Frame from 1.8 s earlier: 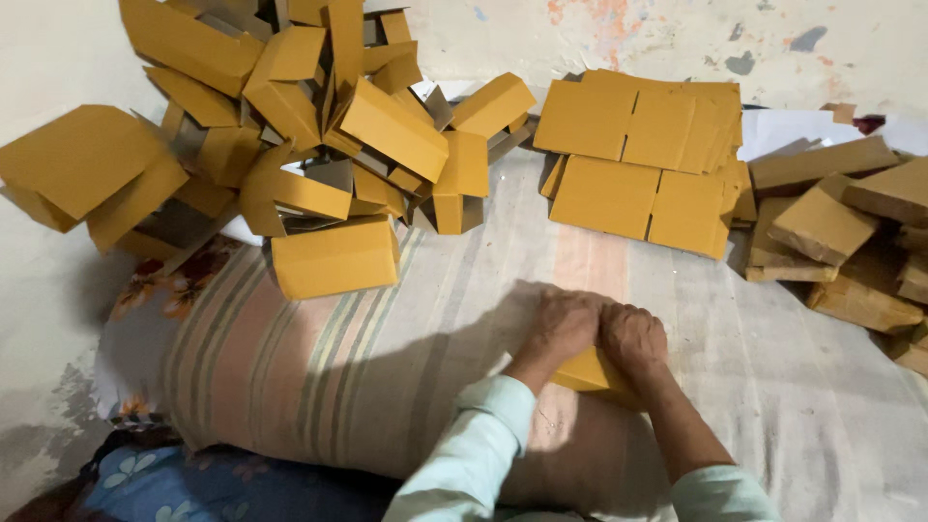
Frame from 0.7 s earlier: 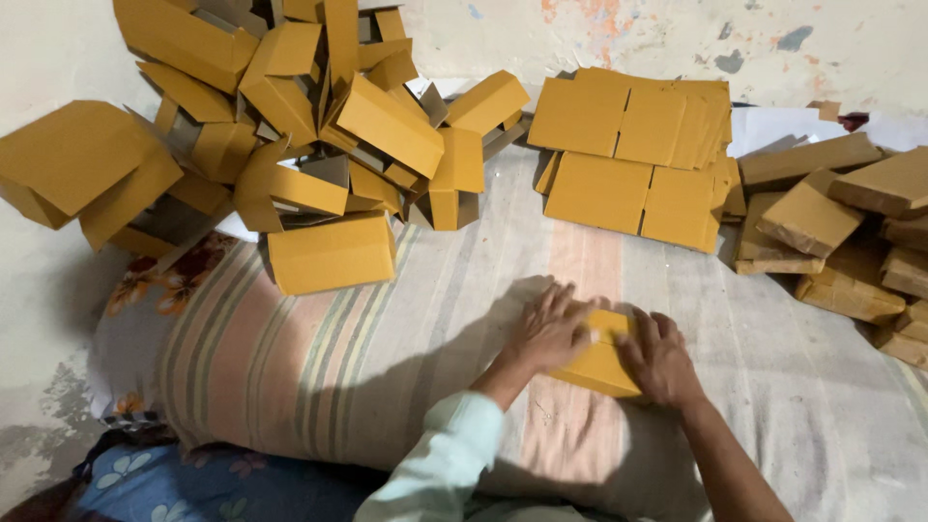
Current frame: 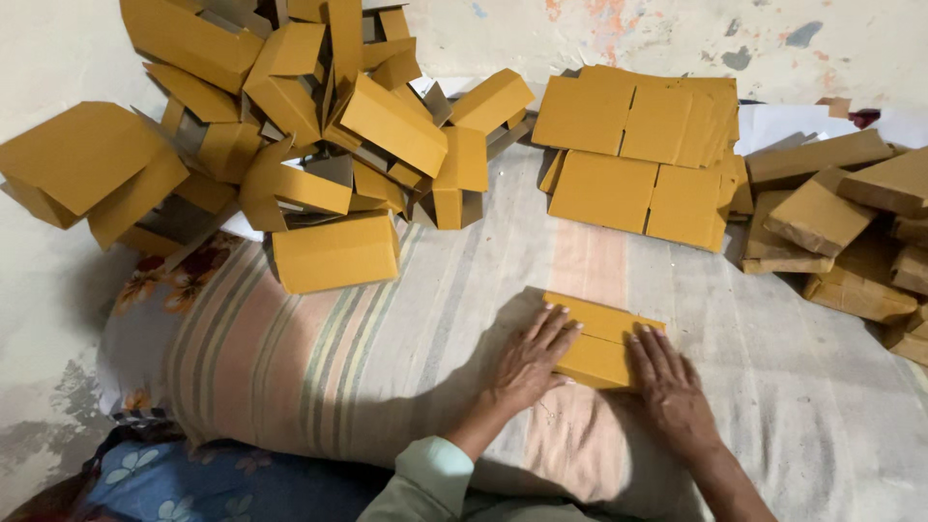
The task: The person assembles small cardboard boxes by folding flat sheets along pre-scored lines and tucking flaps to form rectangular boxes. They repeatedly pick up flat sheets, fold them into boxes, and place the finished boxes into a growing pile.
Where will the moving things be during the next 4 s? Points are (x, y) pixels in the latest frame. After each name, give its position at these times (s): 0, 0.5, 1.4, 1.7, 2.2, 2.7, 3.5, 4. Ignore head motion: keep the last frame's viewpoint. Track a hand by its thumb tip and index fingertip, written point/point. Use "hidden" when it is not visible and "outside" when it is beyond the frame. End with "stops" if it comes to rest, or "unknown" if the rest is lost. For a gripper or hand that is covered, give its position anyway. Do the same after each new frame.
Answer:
left hand: (570, 384)/(576, 322) (599, 380)/(593, 326) (587, 300)/(573, 294) (589, 307)/(573, 292) (573, 301)/(558, 279) (566, 298)/(546, 272) stops
right hand: (611, 394)/(634, 333) (592, 381)/(606, 329) (604, 312)/(613, 309) (604, 320)/(624, 306) (610, 316)/(633, 295) (625, 313)/(648, 291) (621, 308)/(647, 280) (612, 304)/(638, 282)

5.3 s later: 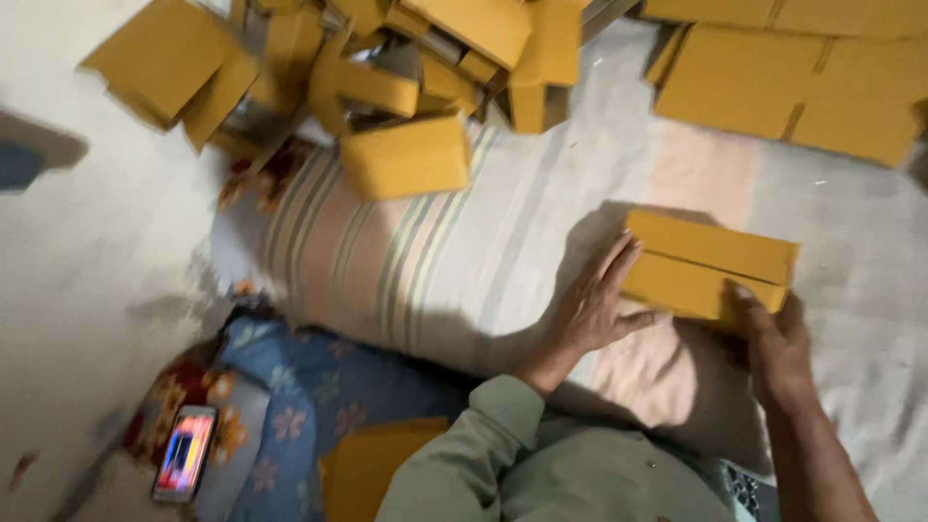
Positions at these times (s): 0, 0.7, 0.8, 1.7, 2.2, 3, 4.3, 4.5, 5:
small yellow cardboard box: (706, 271) (522, 341) (443, 394) (415, 487) hidden hidden hidden hidden hidden
yellow cardboard box blank: (790, 90) (790, 90) (790, 90) (790, 90) (790, 90) (724, 224) (757, 260) (746, 243) (708, 245)
left hand: (661, 315)/(636, 244) (464, 327)/(458, 278) (412, 369)/(418, 323) (471, 446)/(475, 421) (494, 449)/(497, 437) (537, 372)/(541, 363) (663, 236)/(616, 198) (687, 255)/(634, 201) (656, 248)/(591, 201)
right hand: (748, 290)/(757, 271) (720, 314)/(701, 309) (719, 323)/(705, 306) (676, 339)/(670, 326) (823, 191)/(870, 176) (817, 317)/(790, 343) (863, 305)/(847, 286) (793, 279)/(797, 256) (807, 211)/(805, 191)

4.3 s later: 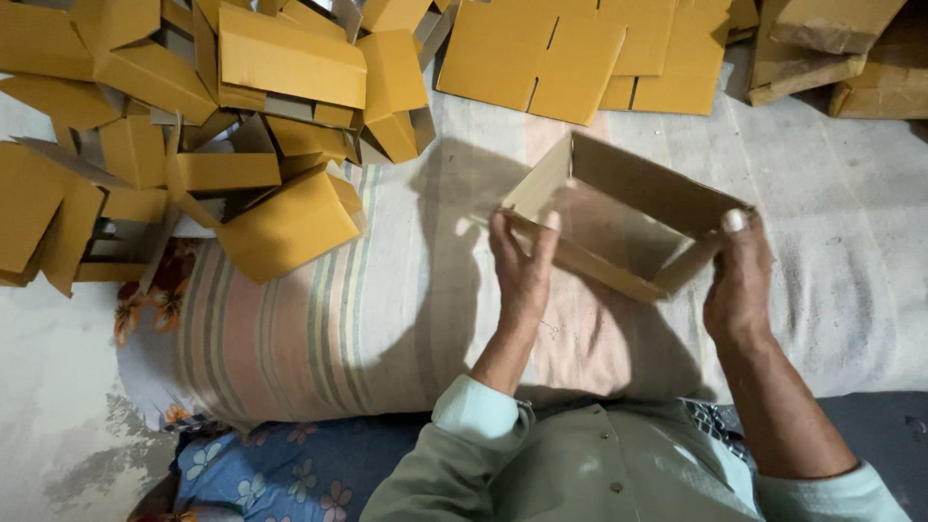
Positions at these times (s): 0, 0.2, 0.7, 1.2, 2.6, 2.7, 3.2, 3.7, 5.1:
yellow cardboard box blank: (621, 218) (603, 206) (581, 215) (586, 216) (614, 227) (606, 228) (604, 232) (627, 235) (616, 237)
left hand: (550, 218)/(503, 195) (576, 228)/(516, 194) (548, 231)/(478, 207) (543, 231)/(525, 200) (582, 253)/(550, 196) (572, 250)/(546, 198) (573, 245)/(539, 201) (623, 196)/(607, 165) (589, 186)/(575, 187)
right hand: (734, 218)/(721, 204) (671, 216)/(671, 193) (662, 152)/(658, 133) (612, 255)/(621, 228) (653, 218)/(671, 187) (617, 212)/(643, 169) (615, 200)/(637, 156) (644, 198)/(660, 161) (628, 176)/(644, 187)

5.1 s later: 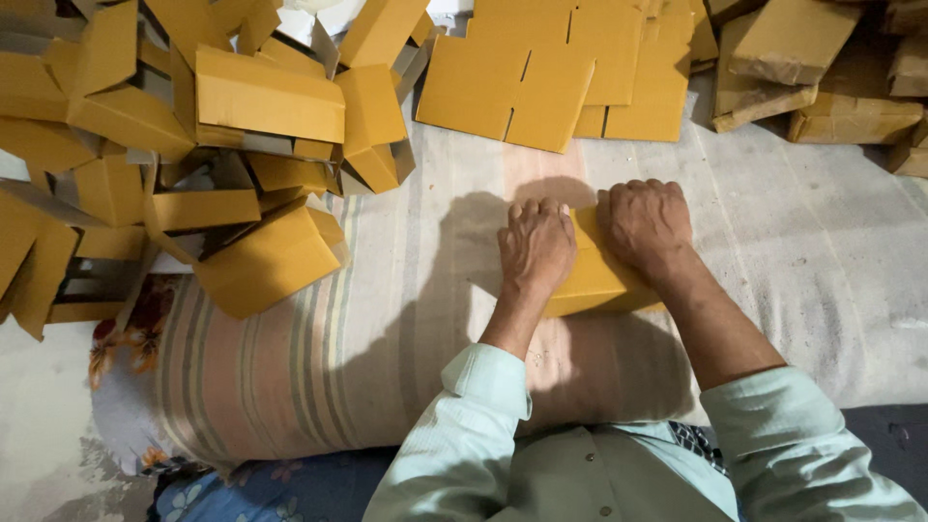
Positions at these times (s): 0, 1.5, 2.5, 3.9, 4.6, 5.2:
left hand: (566, 211)/(553, 212) (565, 209)/(552, 213) (565, 206)/(551, 206) (560, 297)/(510, 246) (565, 277)/(555, 247) (550, 216)/(545, 200)
right hand: (604, 201)/(619, 211) (608, 195)/(623, 208) (584, 224)/(608, 184) (622, 307)/(632, 223) (610, 297)/(637, 239) (547, 217)/(560, 211)

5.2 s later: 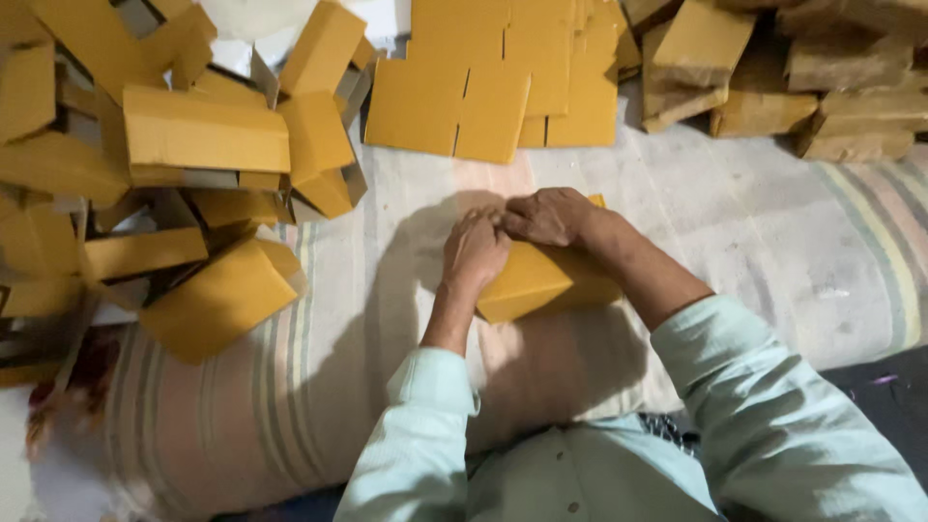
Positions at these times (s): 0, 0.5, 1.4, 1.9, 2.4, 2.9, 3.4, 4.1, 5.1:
yellow cardboard box blank: (542, 267) (552, 262) (539, 265) (553, 261) (551, 254) (548, 242) (560, 294) (552, 257) (548, 268)
left hand: (505, 225)/(499, 210) (512, 212)/(495, 213) (496, 208)/(487, 220) (535, 249)/(508, 201) (537, 312)/(471, 253) (516, 266)/(466, 207) (479, 247)/(505, 250) (467, 234)/(482, 217) (494, 264)/(508, 242)
right hand: (502, 226)/(514, 219) (559, 218)/(597, 206) (545, 210)/(558, 211) (563, 230)/(580, 185) (587, 309)/(613, 231) (586, 265)/(608, 176) (596, 300)/(618, 196) (581, 244)/(596, 211) (609, 238)/(589, 231)

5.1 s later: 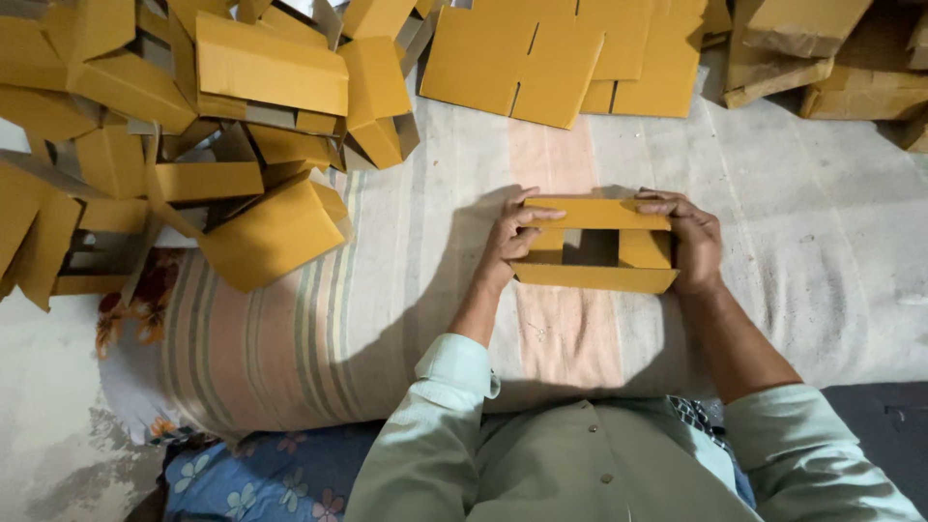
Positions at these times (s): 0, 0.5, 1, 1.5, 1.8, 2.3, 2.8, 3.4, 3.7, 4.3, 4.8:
left hand: (538, 233)/(555, 212) (529, 227)/(547, 209) (541, 223)/(528, 196) (507, 231)/(508, 203) (539, 228)/(537, 199) (552, 208)/(546, 213) (612, 205)/(602, 195) (550, 205)/(547, 204) (532, 195)/(528, 191) (597, 287)/(578, 217) (561, 297)/(544, 222)
right hand: (666, 219)/(644, 209) (703, 208)/(636, 204) (628, 205)/(655, 159) (542, 225)/(554, 189) (613, 209)/(633, 185) (621, 209)/(632, 198) (634, 217)/(637, 210) (576, 215)/(579, 207) (546, 210)/(558, 213) (584, 300)/(593, 208) (618, 290)/(636, 200)

